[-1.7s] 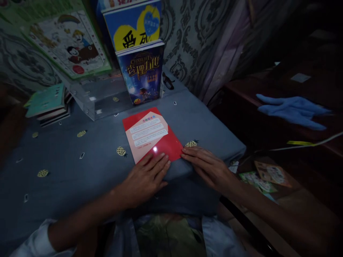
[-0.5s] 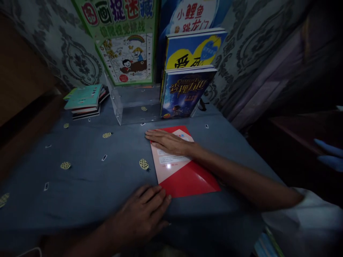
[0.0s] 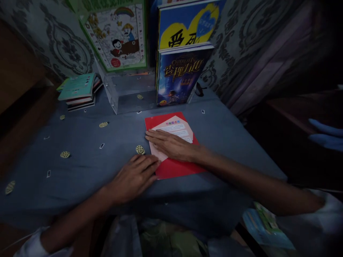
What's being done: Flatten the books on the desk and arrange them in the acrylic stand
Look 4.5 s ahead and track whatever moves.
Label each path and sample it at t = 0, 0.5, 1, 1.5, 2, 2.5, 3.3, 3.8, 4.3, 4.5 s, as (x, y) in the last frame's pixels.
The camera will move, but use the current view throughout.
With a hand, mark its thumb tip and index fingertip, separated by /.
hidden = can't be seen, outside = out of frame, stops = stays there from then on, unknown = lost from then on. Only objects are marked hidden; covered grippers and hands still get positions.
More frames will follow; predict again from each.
left hand: (157, 176)/(161, 164) (151, 140)/(154, 132) (150, 129)/(152, 120) (151, 130)/(151, 121) (151, 129)/(151, 120) (150, 130)/(151, 121) (150, 130)/(151, 121) (150, 130)/(151, 121) (162, 125)/(165, 117) (174, 122)/(177, 115)
right hand: (154, 145)/(143, 138) (165, 167)/(155, 155) (154, 132)/(148, 123) (178, 121)/(174, 113) (180, 120)/(175, 113) (180, 119)/(174, 113) (181, 118)/(174, 113) (181, 118)/(175, 114) (186, 115)/(177, 110) (189, 115)/(179, 106)

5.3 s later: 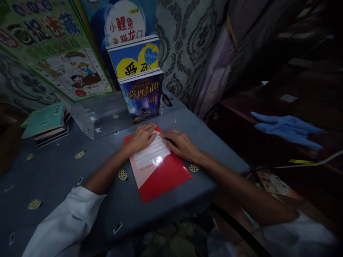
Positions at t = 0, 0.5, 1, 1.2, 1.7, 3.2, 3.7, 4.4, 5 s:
red children's picture book: (155, 161) (152, 162) (149, 163) (152, 163) (153, 164) (148, 154) (147, 152) (146, 149) (146, 148)
left hand: (156, 134)/(157, 126) (156, 133)/(156, 127) (151, 139)/(151, 136) (150, 141)/(151, 135) (150, 140)/(151, 134) (131, 150)/(128, 150) (151, 138)/(154, 129) (179, 163)/(183, 153) (148, 156)/(150, 147)
right hand: (164, 141)/(155, 136) (173, 180)/(165, 166) (171, 183)/(166, 167) (171, 182)/(166, 167) (172, 181)/(166, 165) (172, 135)/(165, 136) (170, 130)/(159, 123) (170, 129)/(161, 124) (143, 149)/(138, 140)

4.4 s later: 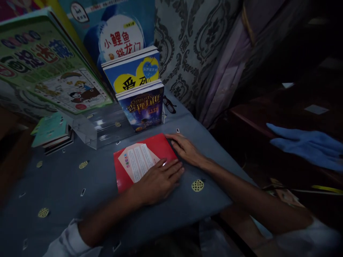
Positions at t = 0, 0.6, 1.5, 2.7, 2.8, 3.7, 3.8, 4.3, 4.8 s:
red children's picture book: (146, 163) (147, 162) (145, 164) (141, 192) (137, 199) (141, 170) (141, 160) (147, 162) (150, 164)
left hand: (180, 182)/(184, 169) (148, 170)/(151, 159) (131, 164)/(130, 152) (127, 183)/(130, 167) (124, 184)/(130, 171) (117, 169)/(125, 162) (114, 166)/(123, 157) (126, 164)/(122, 148) (129, 150)/(131, 143)
right hand: (172, 141)/(163, 136) (143, 165)/(138, 153) (161, 168)/(155, 153) (148, 243)/(135, 208) (146, 244)/(134, 212) (164, 180)/(154, 163) (165, 171)/(155, 153) (153, 142)/(152, 132) (143, 150)/(135, 146)

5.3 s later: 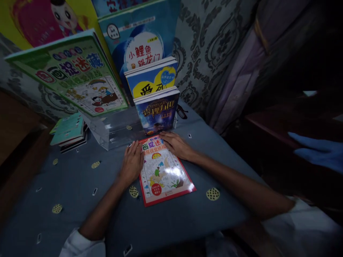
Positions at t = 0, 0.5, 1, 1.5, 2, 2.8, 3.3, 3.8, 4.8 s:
red children's picture book: (163, 170) (161, 169) (161, 169) (162, 169) (162, 167) (159, 167) (159, 167) (164, 168) (159, 178)
left hand: (142, 152)/(142, 144) (167, 159)/(167, 144) (193, 214)/(212, 204) (145, 151)/(143, 140) (145, 151)/(143, 141) (148, 171)/(140, 156) (151, 174)/(141, 158) (145, 156)/(138, 146) (134, 150)/(136, 150)
right hand: (164, 142)/(157, 137) (165, 138)/(157, 134) (162, 144)/(157, 137) (163, 144)/(157, 138) (164, 170)/(160, 153) (166, 200)/(159, 170) (164, 194)/(158, 169) (165, 152)/(162, 142) (164, 173)/(160, 156)

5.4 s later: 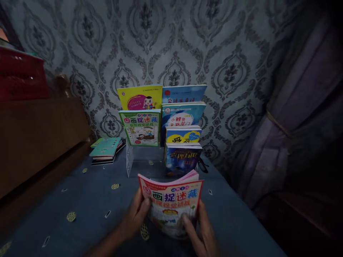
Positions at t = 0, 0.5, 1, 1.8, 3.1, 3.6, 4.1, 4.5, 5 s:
red children's picture book: (170, 207) (163, 206) (153, 177) (148, 113) (145, 126) stops
left hand: (149, 195)/(153, 184) (144, 202)/(149, 179) (134, 171)/(136, 156) (130, 122)/(131, 117) (130, 128)/(129, 127) (129, 128)/(130, 126) (127, 129)/(129, 126) (126, 122)/(128, 119) (126, 121)/(129, 117)
right hand: (184, 217)/(190, 191) (168, 201)/(170, 179) unknown

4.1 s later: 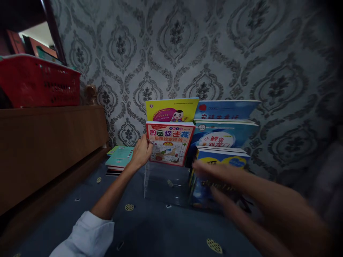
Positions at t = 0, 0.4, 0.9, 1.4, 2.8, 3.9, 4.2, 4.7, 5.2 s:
teal paperback book: (120, 156) (120, 156) (120, 156) (125, 159) (119, 223) outside outside outside outside
left hand: (149, 143)/(151, 141) (150, 136)/(151, 133) (150, 135)/(152, 130) (134, 145)/(137, 142) outside (153, 238)/(151, 233) (154, 231)/(155, 215) (153, 230)/(156, 215) (166, 239)/(168, 219)
right hand: (207, 187)/(199, 161) (188, 145)/(191, 128) (180, 149)/(181, 140) (181, 149)/(178, 144) outside/(158, 253) (210, 236)/(199, 225) (179, 252)/(168, 234) (180, 251)/(177, 221) (194, 251)/(190, 222)

